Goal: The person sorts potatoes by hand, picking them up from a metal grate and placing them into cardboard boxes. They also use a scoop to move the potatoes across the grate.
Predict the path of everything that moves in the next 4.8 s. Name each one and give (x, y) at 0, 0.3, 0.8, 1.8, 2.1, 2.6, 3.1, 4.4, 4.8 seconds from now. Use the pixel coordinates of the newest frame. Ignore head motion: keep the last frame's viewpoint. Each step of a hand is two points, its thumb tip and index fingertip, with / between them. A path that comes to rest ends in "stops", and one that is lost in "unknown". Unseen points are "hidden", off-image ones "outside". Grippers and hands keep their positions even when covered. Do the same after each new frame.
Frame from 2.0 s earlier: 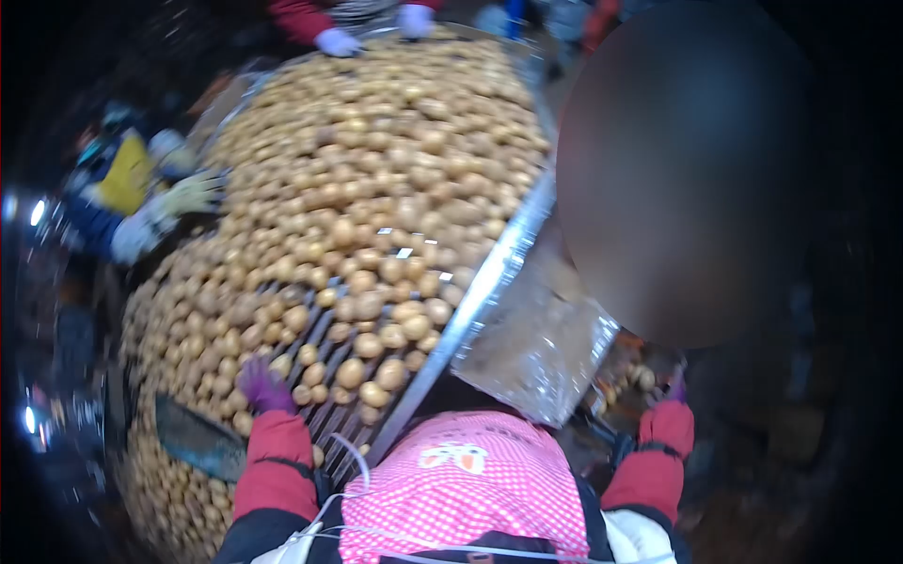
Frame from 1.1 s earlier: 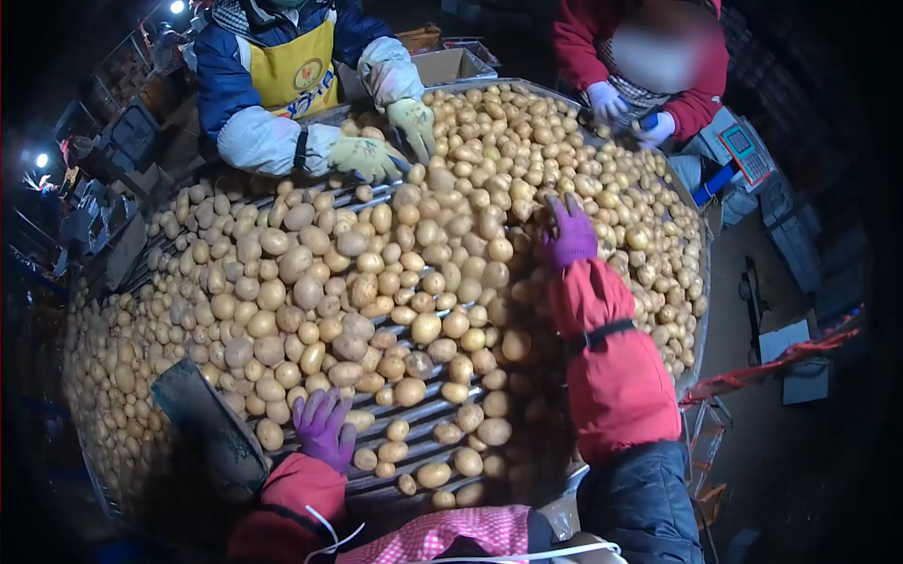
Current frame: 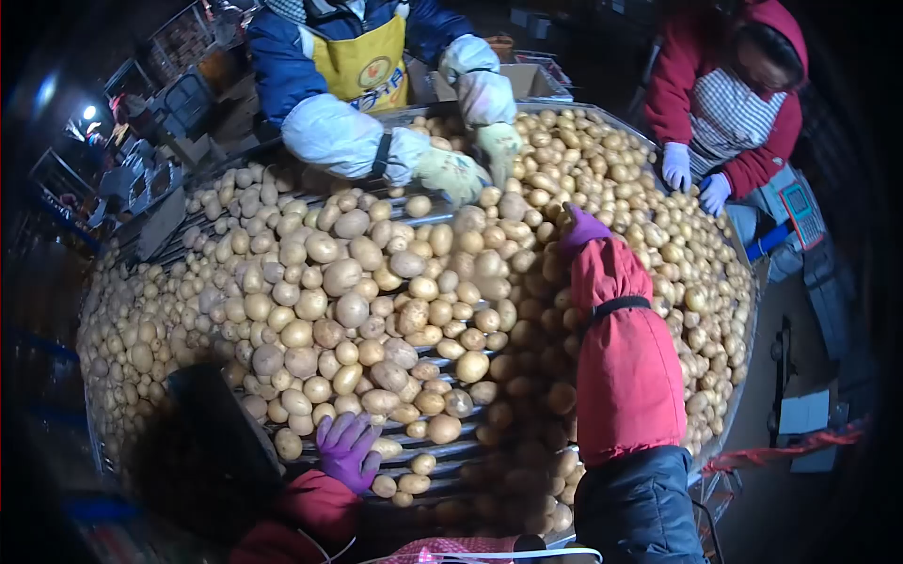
large tan potato: (562, 221) (588, 282) (631, 425) outside hidden hidden hidden hidden hidden
tan potato: hidden hidden hidden hidden hidden hidden (647, 327) (652, 542) hidden
left hand: (374, 454)/(378, 429) (376, 454)/(378, 429) (378, 455)/(379, 431) (376, 433)/(377, 410) (383, 457)/(381, 433) stops
right hand: (560, 241)/(567, 208) (549, 296)/(542, 258) (675, 417)/(648, 398) outside outside (607, 380)/(621, 350) (656, 312)/(636, 313) (656, 541)/(672, 520) (584, 429)/(588, 398)

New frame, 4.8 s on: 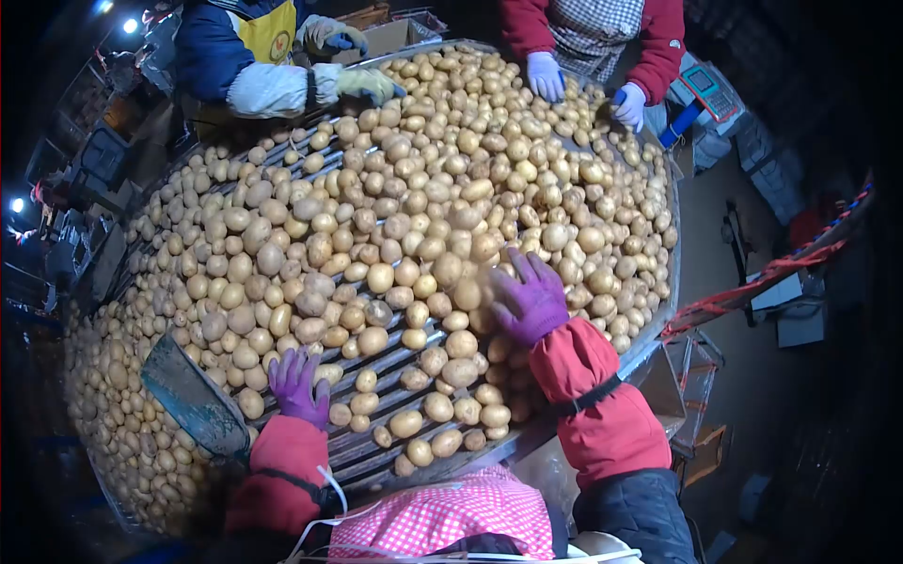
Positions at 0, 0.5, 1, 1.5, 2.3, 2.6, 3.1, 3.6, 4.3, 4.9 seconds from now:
tan potato: hidden hidden (569, 160) (537, 125) hidden hidden hidden hidden hidden hidden
right hand: (500, 304)/(492, 273) (542, 196)/(529, 163) (572, 161)/(579, 151) (532, 133)/(540, 116) (640, 342)/(635, 333) (508, 199)/(488, 164) (568, 162)/(569, 142) (505, 200)/(494, 177) (469, 147)/(464, 133) (517, 174)/(489, 165)

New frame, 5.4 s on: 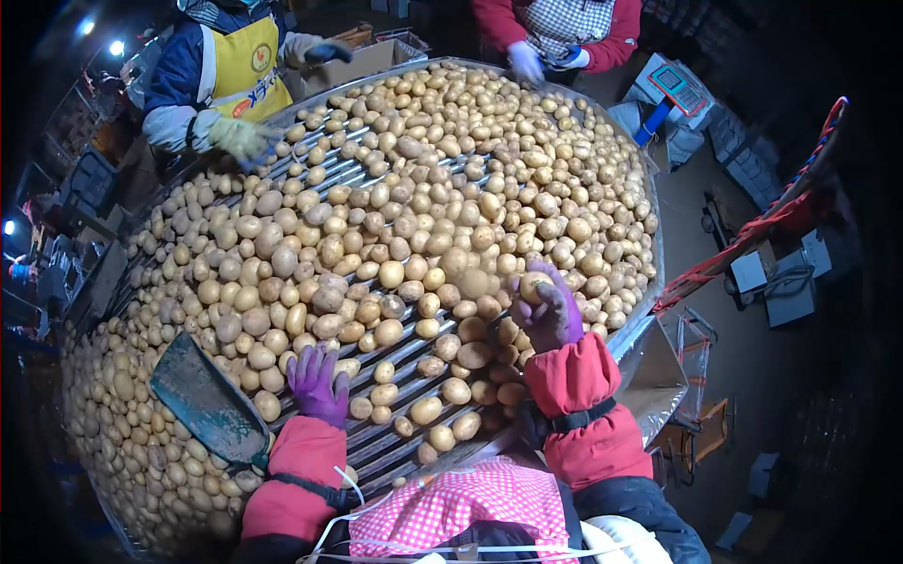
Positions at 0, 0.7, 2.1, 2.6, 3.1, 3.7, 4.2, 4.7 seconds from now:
pale oval potato: hidden hidden hidden hidden hidden hidden (406, 139) (602, 299)
right hand: (544, 283)/(532, 266) (477, 278)/(471, 240) (639, 369)/(636, 356) (516, 241)/(505, 208) (407, 268)/(387, 249) (461, 159)/(469, 134) (395, 145)/(401, 134) (623, 280)/(598, 281)

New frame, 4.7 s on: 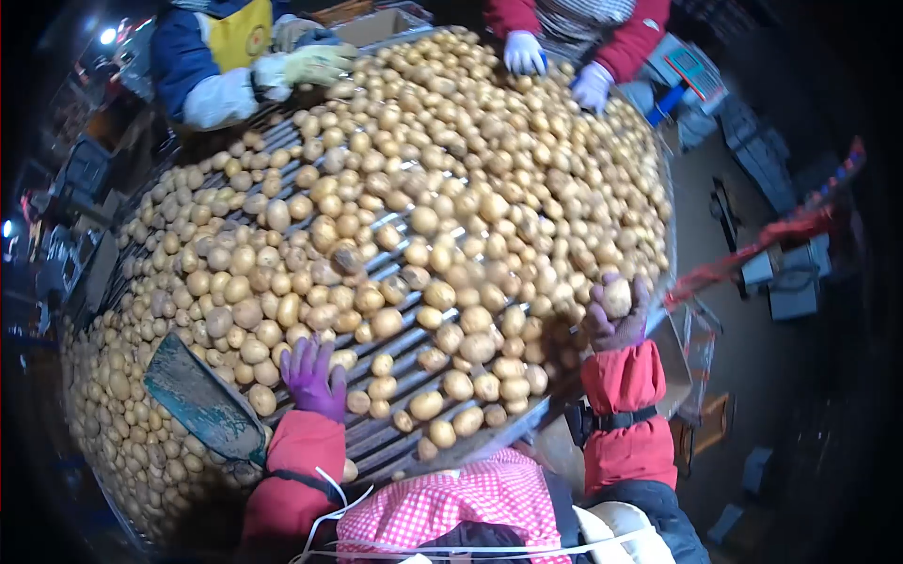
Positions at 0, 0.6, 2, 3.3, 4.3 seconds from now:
pale oval potato: (617, 296) (660, 435) hidden hidden hidden
small yellow potato: hidden hidden hidden (582, 372) (603, 546)
left hand: (341, 370)/(330, 344) (337, 366)/(332, 343) (341, 370)/(329, 343) (386, 412)/(385, 389) (444, 333)/(453, 301)
right hand: (640, 277)/(613, 276) (679, 430)/(670, 420) (324, 283)/(305, 260) (607, 356)/(587, 342) (614, 538)/(608, 536)

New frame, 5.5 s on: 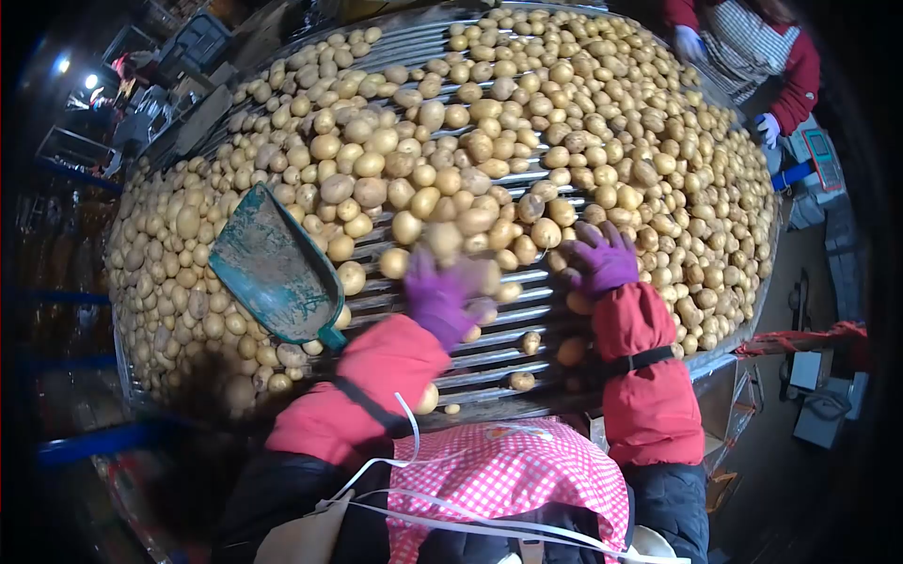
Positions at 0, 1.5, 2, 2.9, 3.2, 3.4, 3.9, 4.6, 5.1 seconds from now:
round yellow potato: hidden hidden (540, 356) (644, 462) (629, 526) hidden hidden hidden hidden
left hand: (489, 308)/(484, 267) (464, 395)/(445, 329) (477, 329)/(486, 290) (602, 305)/(601, 245) (529, 301)/(533, 258) (452, 383)/(474, 336) (467, 358)/(455, 308) (500, 282)/(505, 245) (507, 261)/(505, 230)
right hand: (568, 274)/(567, 243) (548, 346)/(545, 338) (527, 364)/(539, 333) (669, 475)/(665, 449) (633, 523)/(645, 522) (677, 493)/(688, 486) (605, 320)/(619, 283) (700, 265)/(730, 235) (696, 152)/(718, 153)

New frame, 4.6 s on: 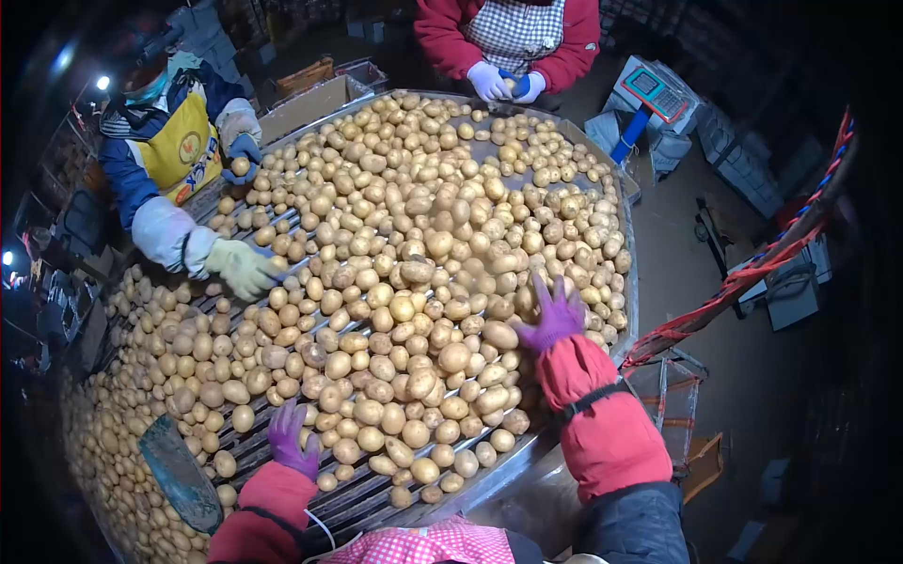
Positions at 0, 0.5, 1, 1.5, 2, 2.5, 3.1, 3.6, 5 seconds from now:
green scoop: (179, 472) (179, 472) (179, 472) (179, 472) (179, 472) (179, 472) (179, 472) (179, 472) (127, 525)
left hand: (316, 439)/(302, 410) (313, 420)/(301, 395) (316, 424)/(304, 400) (313, 423)/(302, 398) (312, 432)/(302, 407) (315, 434)/(303, 406) (315, 438)/(302, 412) (350, 498)/(346, 467) (156, 562)/(143, 561)
right hand: (514, 327)/(540, 273) (479, 203)/(508, 185) (501, 253)/(525, 204) (533, 268)/(561, 242) (409, 271)/(424, 218) (445, 301)/(453, 268) (420, 410)/(417, 376) (369, 481)/(361, 463) (350, 451)/(326, 438)

